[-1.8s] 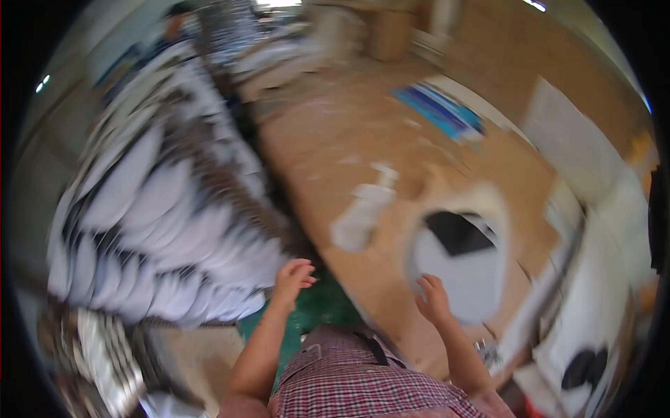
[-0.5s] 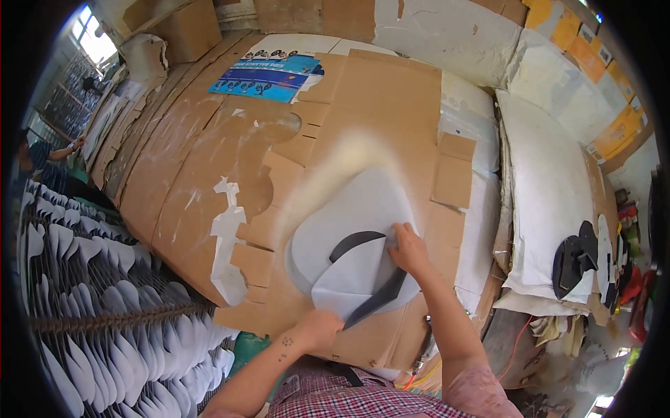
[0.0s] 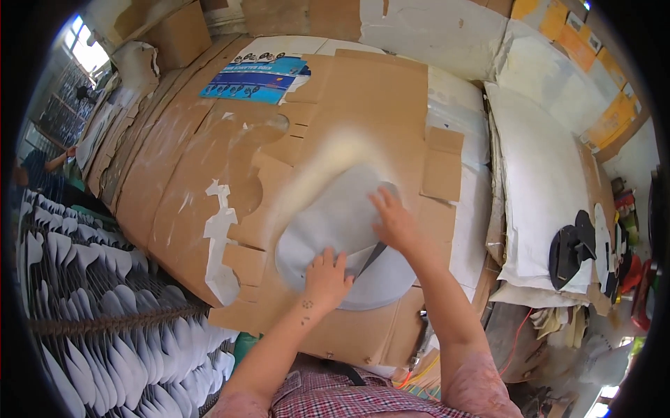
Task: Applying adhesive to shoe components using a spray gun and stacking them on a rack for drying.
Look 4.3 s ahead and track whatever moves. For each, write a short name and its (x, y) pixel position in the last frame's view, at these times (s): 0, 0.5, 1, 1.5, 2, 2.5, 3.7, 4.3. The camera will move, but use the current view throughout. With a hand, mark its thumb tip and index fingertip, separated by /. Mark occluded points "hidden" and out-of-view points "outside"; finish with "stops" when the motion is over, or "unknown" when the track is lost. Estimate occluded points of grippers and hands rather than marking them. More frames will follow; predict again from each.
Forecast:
grey and black teardrop fabric piece: (340, 230) (355, 245) (351, 248) (358, 247) (350, 238) stops
metal spray gun: (424, 329) (442, 315) (458, 344) outside outside outside outside outside
left hand: (347, 275)/(341, 258) (350, 267)/(352, 242) (344, 280)/(338, 255) (364, 236)/(357, 212) (382, 252)/(381, 226) (289, 219)/(273, 197) (232, 277)/(221, 260) (280, 261)/(280, 252)
right hand: (380, 220)/(375, 198) (418, 340)/(438, 318) (442, 352)/(464, 332) (429, 416)/(450, 387) outside/(444, 393) outside outside outside

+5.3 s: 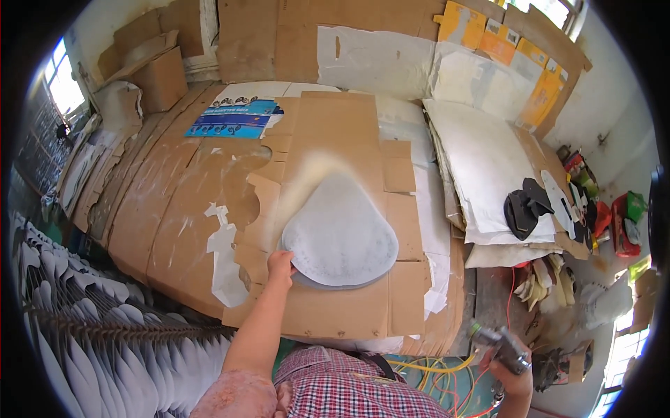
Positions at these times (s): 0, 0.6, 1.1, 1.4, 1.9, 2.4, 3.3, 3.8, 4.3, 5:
grey and black teardrop fabric piece: (339, 234) (351, 228) (261, 195) (210, 230) (169, 282) (142, 321) hidden hidden hidden hidden
grey and black teardrop fabric piece: hidden (329, 232) (329, 232) (329, 232) (329, 232) (329, 232) (329, 232) (329, 232) (329, 232) (331, 199)
metal spray gun: (502, 347) (497, 346) (486, 360) (494, 372) (457, 362) (412, 261) hidden hidden (384, 267) (384, 267)
left hand: (294, 253)/(291, 252) (325, 235)/(322, 219) (190, 174)/(204, 153) (137, 229)/(152, 205) (118, 258)/(137, 236) (116, 290)/(118, 272) unknown
right hand: (491, 364)/(497, 333) (485, 367)/(490, 338) (476, 379)/(481, 345) (478, 389)/(487, 357) (448, 386)/(452, 344) (401, 271)/(414, 242) unknown

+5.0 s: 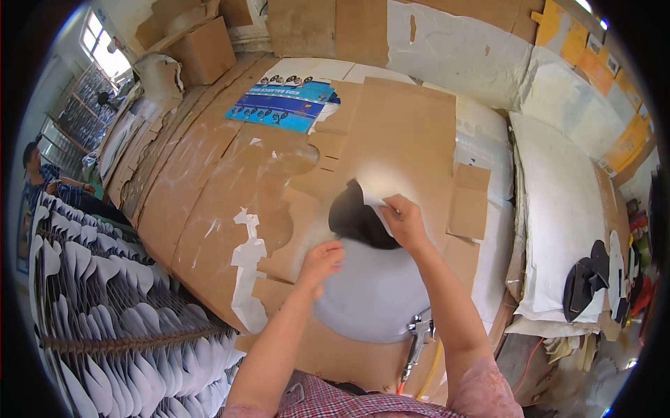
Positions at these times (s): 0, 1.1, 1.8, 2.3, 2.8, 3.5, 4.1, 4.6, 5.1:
grey and black teardrop fabric piece: (372, 266) (362, 264) (354, 267) (361, 262) (406, 206) (394, 335) (361, 406) (422, 382) outside
left hand: (344, 252)/(341, 244) (340, 270)/(331, 250) (350, 266)/(344, 247) (383, 284)/(375, 261) (383, 280)/(373, 255) (409, 275)/(418, 272) (399, 351)/(406, 344) (254, 304)/(256, 308) (426, 371)/(438, 354)
right hand: (385, 209)/(386, 205) (372, 253)/(380, 229) (375, 252)/(383, 227) (359, 225)/(359, 220) (460, 173)/(462, 160) (442, 281)/(434, 278) (433, 327)/(420, 303) (509, 329)/(503, 326) (440, 381)/(436, 378)

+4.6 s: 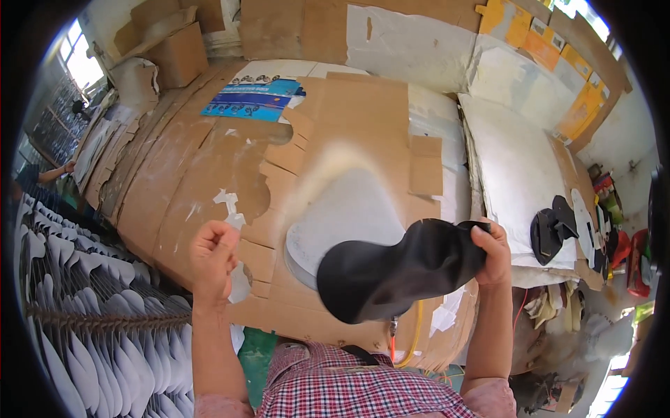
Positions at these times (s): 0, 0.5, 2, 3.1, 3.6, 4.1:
grey and black teardrop fabric piece: (403, 270) (403, 298) (372, 274) (372, 226) (326, 248) (343, 224)
left hand: (242, 232)/(244, 235) (404, 261)/(411, 252) (355, 265)/(358, 260) (306, 246)/(326, 238) (278, 219)/(295, 211) (275, 246)/(279, 244)
right hand: (471, 229)/(465, 228) (420, 270)/(416, 273) (382, 250)/(377, 254) (419, 116)/(400, 121) (362, 263)/(343, 254) (408, 195)/(400, 179)

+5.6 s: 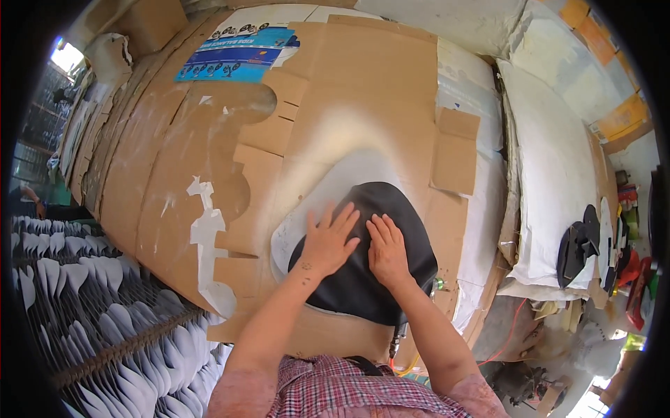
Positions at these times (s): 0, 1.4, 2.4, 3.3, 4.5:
grey and black teardrop fabric piece: (364, 261) (428, 323) hidden hidden hidden
metal spray gun: (410, 308) (410, 308) (410, 308) (457, 335) outside
left hand: (351, 239)/(352, 213) (368, 326)/(351, 267) (227, 245)/(221, 228) (332, 305)/(337, 278) (230, 280)/(230, 272)
right hand: (374, 245)/(371, 224) (431, 329)/(424, 314) (609, 268)/(606, 269) (440, 333)/(460, 312) outside

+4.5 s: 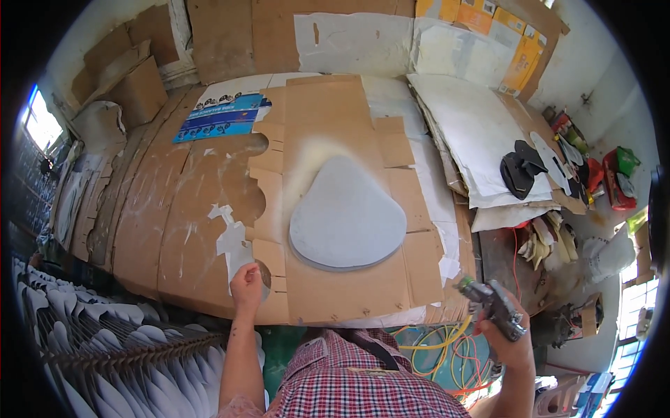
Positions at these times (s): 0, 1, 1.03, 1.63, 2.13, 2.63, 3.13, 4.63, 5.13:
grey and black teardrop fabric piece: (347, 215) (347, 215) (347, 215) (346, 214) (351, 215) (346, 214) (404, 142) (186, 264) (201, 258)
metal spray gun: (494, 305) (495, 298) (494, 291) (492, 302) (501, 299) (502, 309) (494, 282) (512, 316) (494, 294)
left hand: (258, 272)/(256, 266) (286, 253)/(285, 246) (289, 252)/(287, 244) (299, 244)/(295, 242) (305, 239)/(303, 234) (313, 241)/(307, 235) (394, 120)/(388, 105) (127, 262)/(133, 237) (139, 268)/(148, 242)
right hand: (481, 326)/(490, 288) (477, 329)/(482, 292) (479, 323)/(484, 286) (485, 319)/(487, 286) (487, 325)/(493, 288) (493, 327)/(496, 294) (488, 299)/(489, 271) (499, 331)/(504, 300) (481, 314)/(488, 283)

